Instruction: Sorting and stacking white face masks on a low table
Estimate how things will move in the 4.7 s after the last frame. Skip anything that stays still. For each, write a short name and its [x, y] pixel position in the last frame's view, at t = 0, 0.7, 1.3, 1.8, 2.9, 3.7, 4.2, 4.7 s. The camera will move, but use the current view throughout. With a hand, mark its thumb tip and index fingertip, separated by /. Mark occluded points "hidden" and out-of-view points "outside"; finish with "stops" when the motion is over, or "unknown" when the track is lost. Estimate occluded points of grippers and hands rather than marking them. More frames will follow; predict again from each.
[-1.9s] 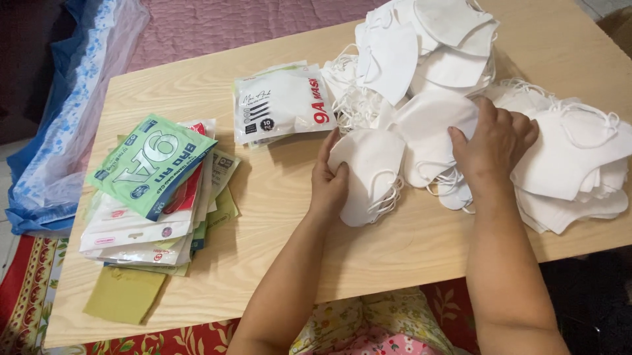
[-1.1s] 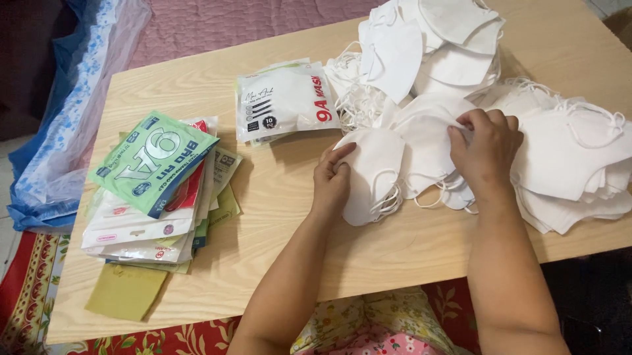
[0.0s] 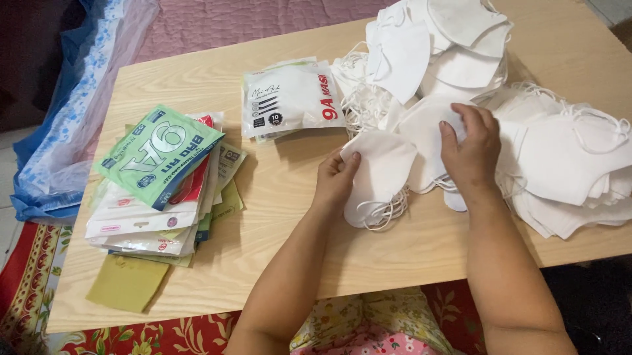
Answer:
stack of white face masks: [379, 179] [368, 179] [378, 179] [374, 180] [375, 180] [373, 191] [381, 178] [370, 181]
white face mask: [380, 173] [364, 172] hidden hidden hidden hidden hidden hidden
white face mask: [430, 138] [412, 146] [379, 174] [370, 175] hidden hidden hidden hidden
white face mask: hidden hidden [434, 144] [443, 131] [375, 174] hidden hidden hidden
white face mask: hidden hidden hidden hidden [455, 133] [381, 165] [383, 171] [368, 173]
white face mask: hidden hidden hidden hidden hidden [483, 150] [465, 157] [425, 149]
left hand: [356, 154]/[355, 149] [345, 149]/[353, 146] [353, 162]/[351, 130] [349, 157]/[355, 146] [345, 162]/[355, 148] [353, 144]/[359, 153] [355, 167]/[369, 152] [344, 142]/[363, 151]
right hand: [444, 122]/[453, 105] [438, 129]/[447, 123] [441, 137]/[467, 113] [482, 108]/[498, 105] [492, 107]/[509, 108] [413, 133]/[422, 127] [473, 143]/[505, 125] [452, 120]/[459, 122]

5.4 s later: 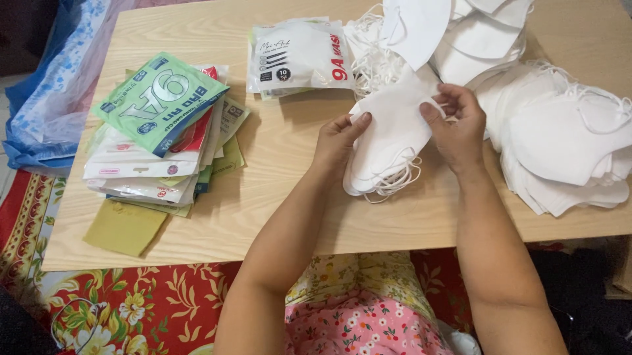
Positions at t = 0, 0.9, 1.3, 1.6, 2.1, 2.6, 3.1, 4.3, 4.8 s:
stack of white face masks: [381, 153] [361, 131] [366, 134] [369, 136] [376, 136] [378, 144] [349, 128] [378, 142] [385, 146]
white face mask: [393, 128] [352, 120] [361, 124] [370, 127] [376, 130] hidden hidden hidden hidden
small bunch of white masks: hidden [426, 96] [420, 106] [456, 109] [467, 111] stops
white face mask: hidden hidden hidden [456, 99] [475, 97] [381, 131] [338, 114] [376, 134] hidden
white face mask: hidden hidden hidden hidden hidden [462, 101] [462, 101] [444, 106] [388, 140]
left hand: [370, 115]/[365, 121] [332, 108]/[327, 107] [339, 113]/[334, 112] [346, 116]/[342, 110] [352, 115]/[348, 111] [363, 112]/[357, 110] [329, 97]/[332, 92] [373, 117]/[368, 117] [368, 122]/[358, 115]
right hand: [422, 101]/[441, 88] [391, 124]/[412, 118] [395, 135]/[412, 104] [481, 103]/[510, 83] [517, 91]/[518, 72] [427, 102]/[423, 91] [383, 144]/[391, 134] [482, 89]/[469, 95] [442, 96]/[450, 91]

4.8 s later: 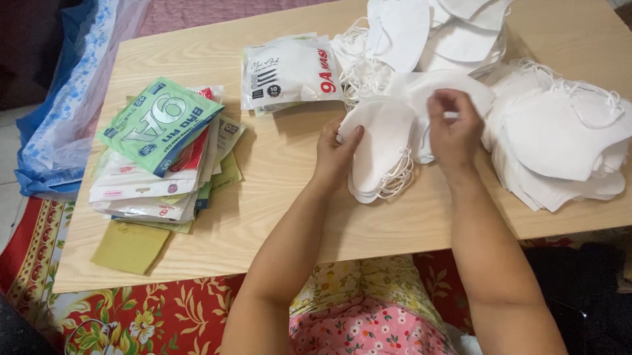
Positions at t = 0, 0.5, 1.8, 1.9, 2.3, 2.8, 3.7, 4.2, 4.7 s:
stack of white face masks: [379, 150] [372, 142] [364, 149] [362, 147] [376, 159] [346, 137] [371, 145] [360, 149] [356, 151]
white face mask: [439, 104] [437, 108] [361, 139] [360, 138] hidden hidden hidden hidden hidden
white face mask: hidden hidden [436, 94] [453, 80] [375, 145] [332, 122] hidden hidden hidden
white face mask: hidden hidden hidden hidden hidden hidden [374, 136] [360, 143] [356, 145]
white face mask: hidden hidden hidden hidden hidden hidden hidden [429, 109] [445, 98]
left hand: [361, 128]/[351, 122] [348, 124]/[348, 127] [337, 134]/[346, 120] [334, 132]/[343, 119] [372, 135]/[367, 124] [317, 121]/[314, 106] [366, 119]/[358, 110] [349, 130]/[347, 113] [331, 136]/[349, 129]
right hand: [431, 98]/[438, 92] [439, 113]/[472, 81] [477, 89]/[490, 84] [503, 80]/[522, 81] [390, 128]/[403, 97] [382, 141]/[397, 117] [406, 114]/[409, 109] [442, 123]/[473, 90] [489, 89]/[497, 90]

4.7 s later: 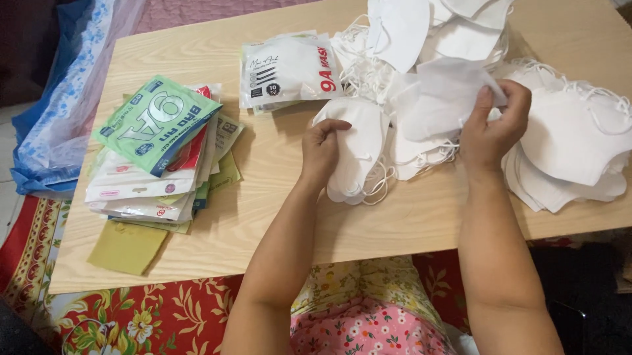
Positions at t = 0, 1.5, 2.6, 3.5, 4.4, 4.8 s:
stack of white face masks: [355, 150] [351, 143] [384, 153] [377, 151] [376, 158] [373, 153]
white face mask: [444, 97] [351, 137] hidden hidden hidden hidden
white face mask: hidden [446, 106] [386, 144] [376, 147] hidden hidden
white face mask: hidden hidden [438, 100] [500, 99] [375, 150] [372, 145]
white face mask: hidden hidden hidden [436, 119] [436, 112] [459, 108]
left hand: [330, 134]/[349, 127] [336, 129]/[338, 124] [364, 127]/[367, 120] [358, 124]/[361, 113] [349, 139]/[370, 130] [351, 131]/[360, 123]
right hand: [489, 88]/[496, 89] [475, 104]/[484, 76] [439, 115]/[466, 83] [508, 79]/[509, 86] [469, 102]/[474, 96] [481, 90]/[496, 81]

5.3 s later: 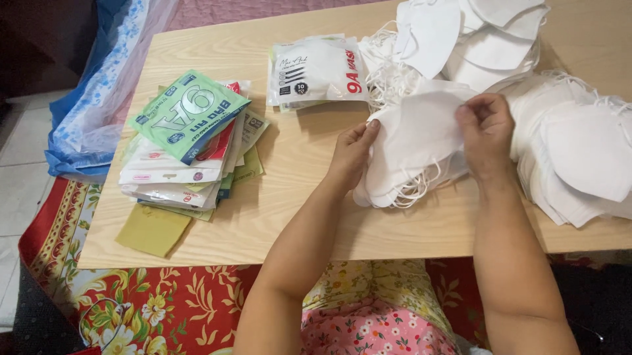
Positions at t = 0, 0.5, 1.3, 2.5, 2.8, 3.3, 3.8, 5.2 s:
stack of white face masks: [397, 163] [397, 163] [389, 158] [391, 160] [392, 166] [388, 161] [388, 162] [334, 151]
white face mask: [420, 133] [400, 156] [389, 151] hidden hidden hidden hidden hidden
white face mask: hidden [449, 101] [488, 106] [391, 153] hidden hidden hidden hidden
white face mask: hidden hidden hidden [486, 99] [396, 150] [388, 153] [388, 154] hidden
small bunch of white masks: hidden hidden hidden hidden hidden [434, 108] [437, 108] [389, 117]
left hand: [379, 120]/[383, 121] [382, 140]/[390, 114] [364, 136]/[376, 127] [372, 128]/[380, 127] [381, 136]/[378, 126] [364, 146]/[378, 129] [364, 148]/[377, 134] [320, 131]/[309, 113]
right hand: [463, 105]/[473, 101] [439, 113]/[440, 111] [532, 90]/[543, 100] [509, 94]/[519, 87] [430, 114]/[433, 114] [441, 119]/[468, 107] [445, 115]/[461, 110] [387, 106]/[398, 90]

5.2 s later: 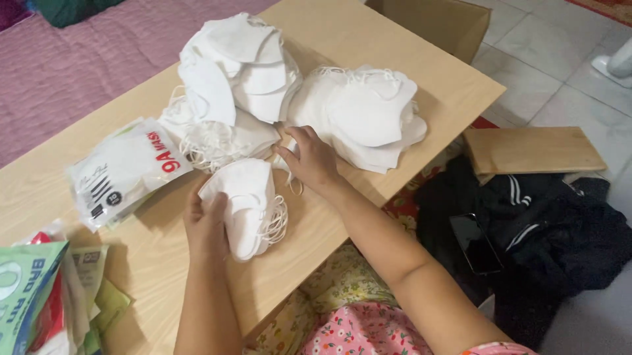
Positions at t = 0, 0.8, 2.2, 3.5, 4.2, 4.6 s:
stack of white face masks: [245, 207] [293, 210] [304, 195] [310, 190] [320, 197] [322, 198]
small bunch of white masks: [288, 156] [344, 138] [370, 157] [354, 181] stops
white face mask: hidden hidden [378, 154] [374, 155] [327, 173] [328, 172]
left hand: [223, 194]/[207, 178] [259, 184]/[269, 186] [281, 176]/[279, 174] [285, 179]/[285, 171] [284, 169]/[295, 165] [286, 175]/[291, 175]
right hand: [279, 150]/[285, 132] [374, 154]/[395, 119] [395, 133]/[406, 110] [393, 135]/[394, 125] [347, 141]/[350, 126] [359, 136]/[362, 127]

